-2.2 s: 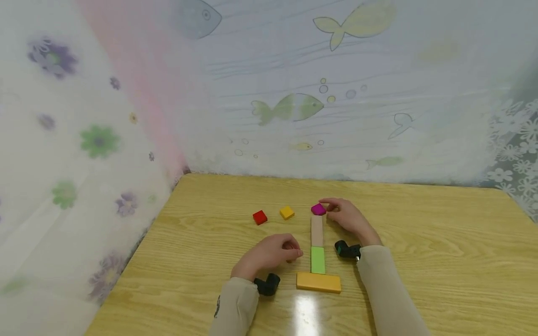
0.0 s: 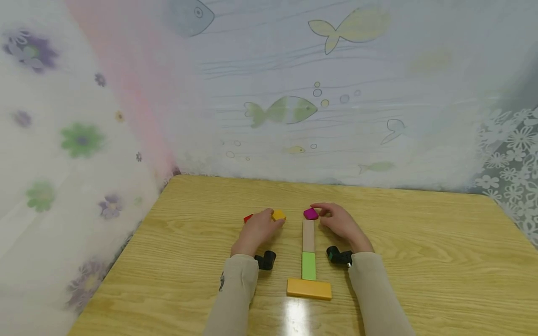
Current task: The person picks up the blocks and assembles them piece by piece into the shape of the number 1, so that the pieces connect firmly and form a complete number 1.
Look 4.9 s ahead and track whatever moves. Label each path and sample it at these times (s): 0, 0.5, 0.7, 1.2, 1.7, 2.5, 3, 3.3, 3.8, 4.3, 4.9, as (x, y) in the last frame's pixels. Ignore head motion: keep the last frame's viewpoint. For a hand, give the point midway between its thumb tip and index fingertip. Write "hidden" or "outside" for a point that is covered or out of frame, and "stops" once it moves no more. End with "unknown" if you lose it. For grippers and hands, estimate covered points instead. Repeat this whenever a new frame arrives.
small yellow square block: (279, 216) (279, 215) (281, 216) (283, 216) (288, 217) (295, 214) (299, 214) (299, 213) hidden hidden (301, 214)
left hand: (277, 215) (279, 215) (280, 216) (282, 219) (287, 221) (293, 220) stops

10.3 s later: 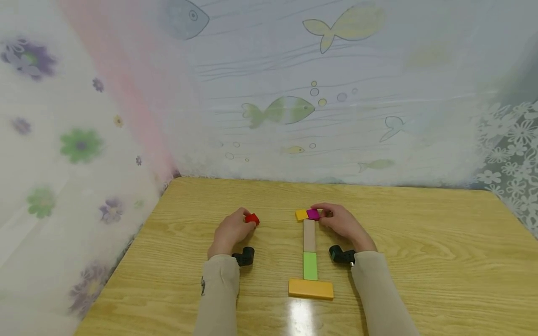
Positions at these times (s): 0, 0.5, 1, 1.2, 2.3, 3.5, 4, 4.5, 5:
small red square block: (252, 219) (257, 220) (261, 217) (262, 217) (276, 222) (281, 223) (285, 222) stops
left hand: (250, 221) (255, 220) (260, 218) (262, 218) (274, 223) (276, 223) (279, 223) stops

